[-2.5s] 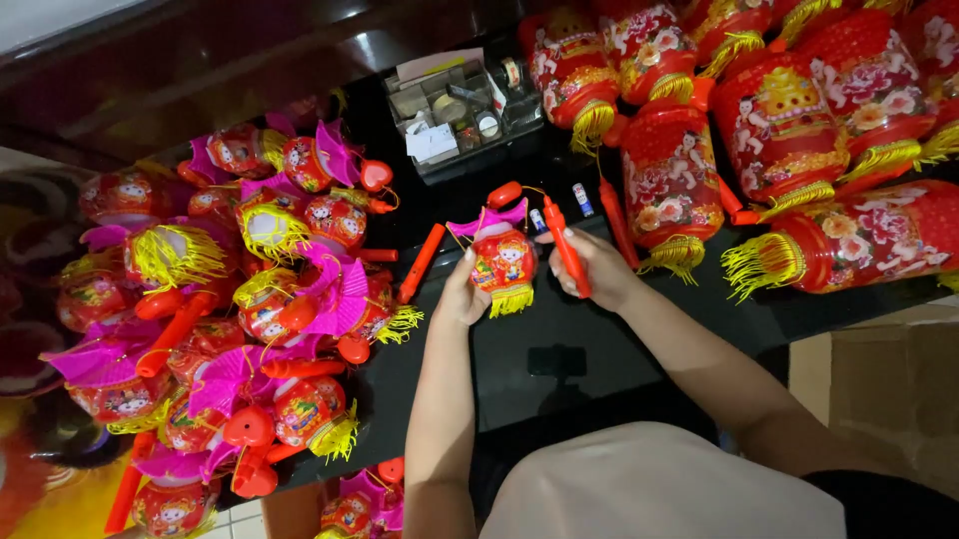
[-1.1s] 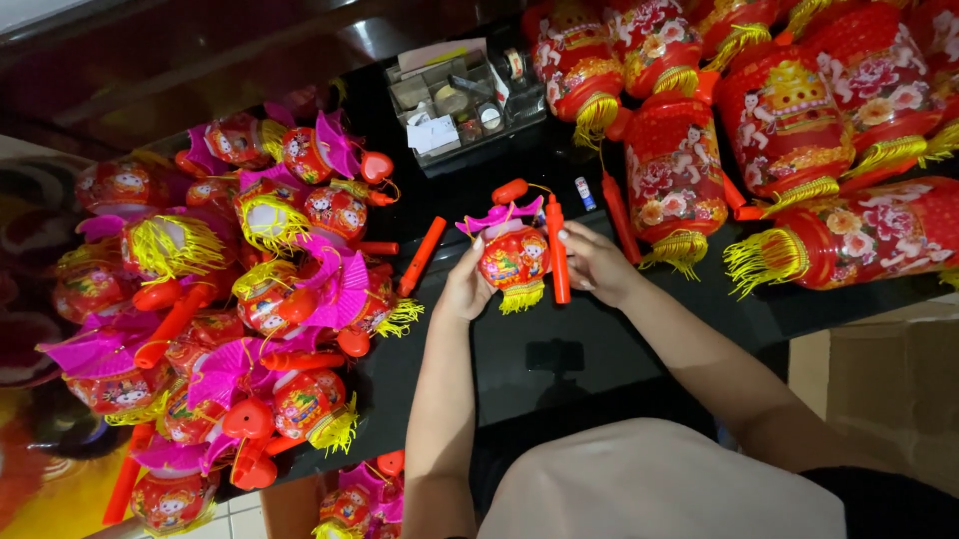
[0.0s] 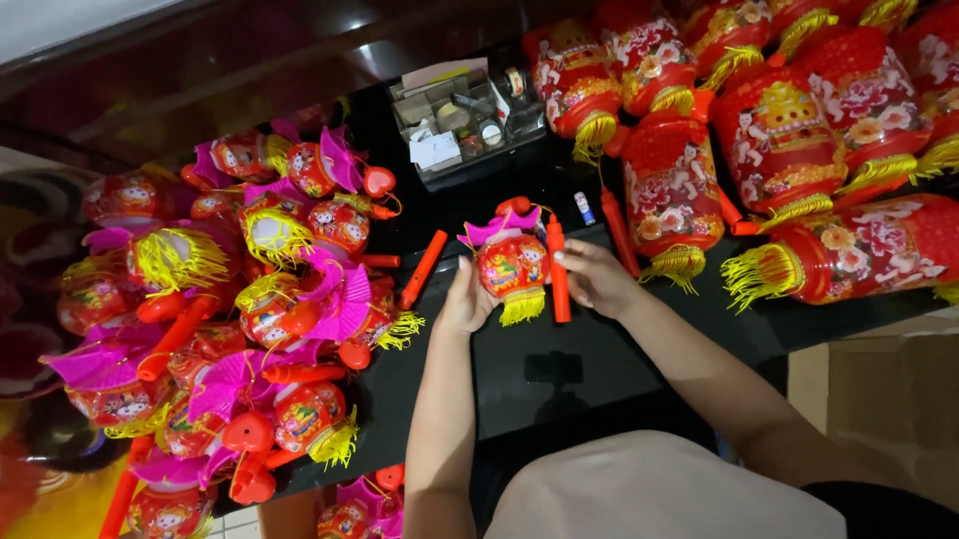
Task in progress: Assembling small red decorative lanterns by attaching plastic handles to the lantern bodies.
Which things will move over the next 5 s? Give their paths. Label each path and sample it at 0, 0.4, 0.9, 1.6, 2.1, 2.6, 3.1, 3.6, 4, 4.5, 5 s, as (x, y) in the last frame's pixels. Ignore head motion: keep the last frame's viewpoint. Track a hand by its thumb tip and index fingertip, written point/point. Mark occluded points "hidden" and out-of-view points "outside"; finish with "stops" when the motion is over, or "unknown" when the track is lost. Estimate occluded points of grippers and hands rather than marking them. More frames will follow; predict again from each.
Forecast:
small red lantern with pink roof and yellow tassel: (512, 265) (519, 277) (517, 280) (513, 274) (529, 312) (550, 370) (528, 355) (491, 300) (431, 288) stops
red plastic handle tube: (559, 277) (567, 282) (568, 278) (580, 268) (569, 269) (583, 282) (579, 290) (574, 277) (576, 277) (574, 270) (553, 255)
left hand: (465, 254)/(506, 242) (500, 263)/(515, 249) (500, 269)/(516, 255) (489, 273)/(508, 260) (538, 326)/(522, 265) (545, 344)/(537, 331) (541, 342)/(477, 256) (489, 296)/(465, 305) (577, 313)/(554, 325) (552, 254)/(558, 225) (531, 250)/(539, 225)
right hand: (556, 256)/(550, 252) (562, 251)/(550, 248) (560, 248)/(549, 238) (574, 241)/(559, 250) (561, 275)/(551, 249) (599, 332)/(580, 311) (569, 306)/(563, 277) (562, 247)/(549, 270) (565, 258)/(547, 257) (571, 256)/(559, 274) (555, 267)/(551, 268)

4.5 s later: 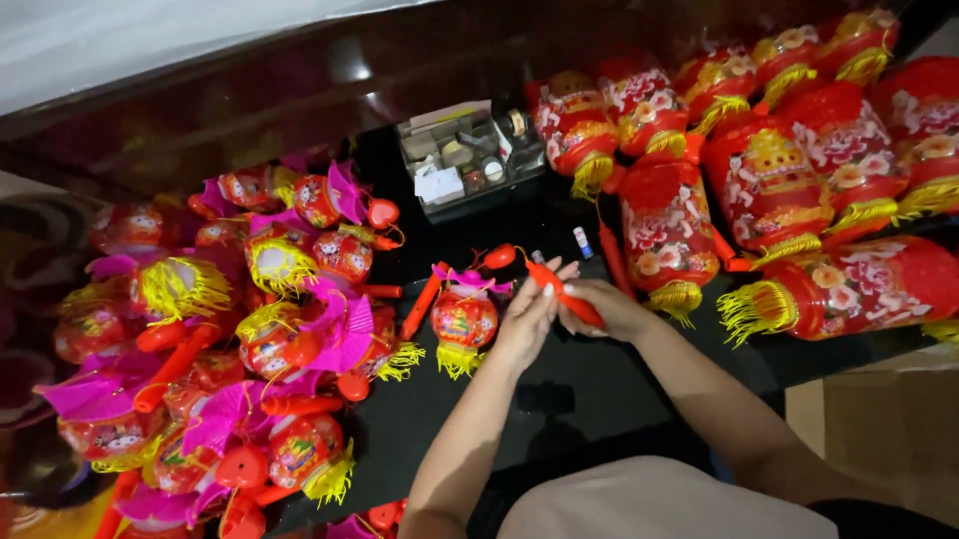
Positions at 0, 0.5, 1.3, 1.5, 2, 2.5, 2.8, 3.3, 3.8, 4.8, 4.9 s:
red plastic handle tube: (572, 301) (553, 286) (553, 288) (559, 286) (560, 282) (556, 281) (559, 283) (552, 276) (518, 289) stops
left hand: (552, 286)/(558, 257) (531, 281)/(539, 257) (519, 272)/(520, 265) (522, 271)/(522, 265) (512, 267)/(514, 263) (505, 263)/(509, 265) (510, 264)/(512, 266) (486, 261)/(505, 268) (511, 266)/(503, 273) (519, 268)/(510, 278) (520, 268)/(512, 278)
right hand: (569, 287)/(558, 305) (554, 298)/(551, 299) (559, 294)/(550, 281) (554, 293)/(552, 278) (564, 287)/(566, 286) (562, 288)/(570, 293) (567, 285)/(566, 279) (566, 291)/(566, 291) (549, 279)/(554, 246) (532, 278)/(532, 262) (532, 276)/(532, 271)

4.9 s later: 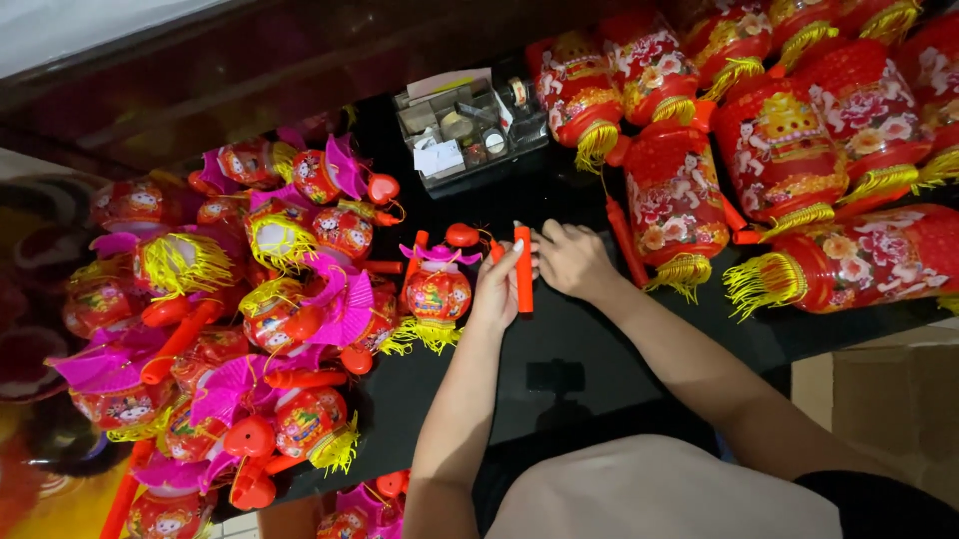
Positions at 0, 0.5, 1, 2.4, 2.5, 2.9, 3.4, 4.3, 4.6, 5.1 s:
red plastic handle tube: (523, 269) (528, 272) (544, 283) (537, 273) (537, 274) (543, 279) (544, 282) (546, 284) (544, 283) (538, 246)
left hand: (522, 244)/(514, 254) (530, 247)/(519, 255) (554, 265)/(531, 267) (542, 255)/(522, 261) (543, 259)/(522, 264) (549, 264)/(525, 267) (554, 271)/(527, 269) (559, 277)/(530, 273) (556, 270)/(526, 272) (525, 245)/(517, 257)
right hand: (534, 252)/(535, 247) (546, 243)/(544, 224) (557, 228)/(561, 209) (551, 259)/(551, 242) (553, 241)/(551, 219) (564, 221)/(575, 203) (567, 222)/(576, 205) (564, 232)/(570, 211) (546, 246)/(539, 233) (542, 270)/(542, 219)

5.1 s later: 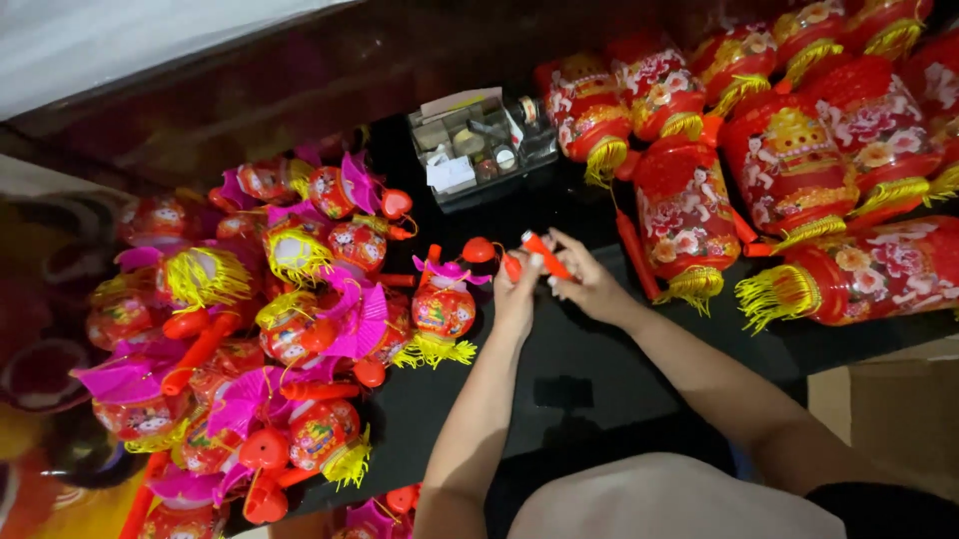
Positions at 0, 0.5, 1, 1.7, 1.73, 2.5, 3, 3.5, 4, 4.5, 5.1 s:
red plastic handle tube: (548, 259) (566, 271) (563, 272) (560, 272) (560, 274) (570, 283) (558, 277) (566, 277) (565, 275) (568, 285) (581, 292)
left hand: (536, 258)/(528, 270) (529, 246)/(539, 246) (535, 251)/(535, 243) (542, 258)/(538, 241) (543, 258)/(539, 241) (539, 263)/(535, 236) (537, 259)/(541, 250) (542, 261)/(539, 241) (543, 263)/(542, 243) stops
right hand: (553, 283)/(553, 233) (557, 278)/(555, 254) (557, 279)/(553, 262) (561, 275)/(558, 262) (558, 279)/(559, 263) (564, 268)/(557, 264) (558, 283)/(552, 272) (558, 292)/(562, 272) (559, 286)/(559, 276) (566, 269)/(554, 281) (562, 258)/(573, 305)

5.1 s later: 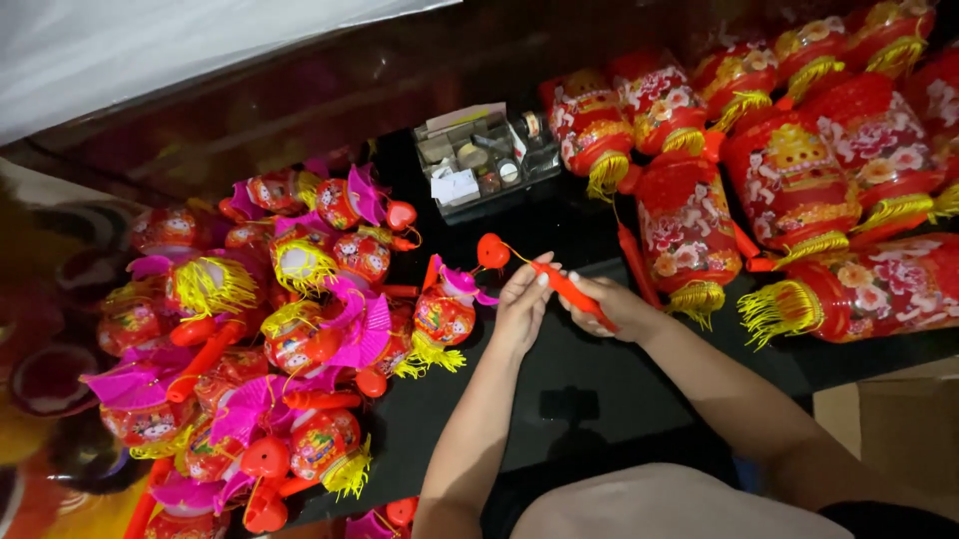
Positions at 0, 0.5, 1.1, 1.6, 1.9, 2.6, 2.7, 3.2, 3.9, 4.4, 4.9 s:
small red lantern with pink roof and yellow tassel: (444, 316) (444, 316) (444, 316) (444, 316) (469, 304) (544, 306) (536, 306) (511, 328) (522, 309) (525, 305) (530, 307)
red plastic handle tube: (584, 302) (580, 305) (577, 274) (586, 267) (590, 278) (599, 288) (603, 287) (588, 297) (586, 282) stops
left hand: (547, 277)/(549, 257) (549, 277)/(549, 253) (559, 279)/(550, 254) (497, 301)/(504, 261) (493, 289)/(452, 254) (516, 295)/(542, 288) (502, 295)/(537, 287) (487, 313)/(514, 283) (490, 296)/(504, 281) (493, 308)/(506, 280) (505, 314)/(520, 279)
right hand: (565, 269)/(576, 315) (565, 282)/(552, 289) (565, 279)/(565, 255) (585, 268)/(570, 270) (587, 262)/(574, 264) (596, 247)/(577, 289) (600, 252)/(584, 291) (583, 266)/(566, 276) (581, 252)/(582, 290) (581, 256)/(583, 292) (585, 254)/(572, 282)

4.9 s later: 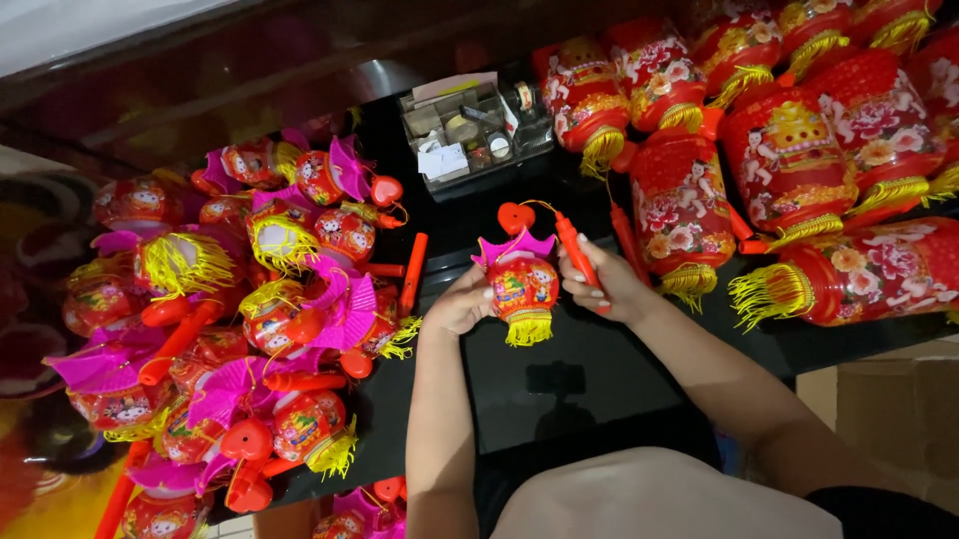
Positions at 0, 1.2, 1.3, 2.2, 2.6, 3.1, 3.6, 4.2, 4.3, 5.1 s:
small red lantern with pink roof and yellow tassel: (521, 284) (519, 280) (521, 281) (522, 276) (517, 279) (518, 279) (507, 279) (507, 282) (497, 283) (535, 303)
red plastic handle tube: (580, 260) (579, 272) (581, 273) (578, 272) (579, 261) (579, 266) (584, 268) (585, 276) (583, 279) (596, 297)
left hand: (495, 292)/(511, 256) (493, 285)/(505, 252) (496, 286)/(505, 252) (495, 282)/(503, 251) (491, 283)/(501, 252) (492, 284)/(503, 252) (477, 283)/(482, 249) (479, 283)/(481, 246) (469, 283)/(471, 250) (536, 338)/(527, 285)
right hand: (578, 231)/(565, 260) (564, 239)/(564, 269) (567, 246)/(552, 253) (561, 251)/(550, 245) (575, 223)/(555, 260) (569, 236)/(561, 256) (577, 237)/(563, 262) (576, 238)/(560, 269) (576, 243)/(557, 268) (590, 303)/(583, 285)

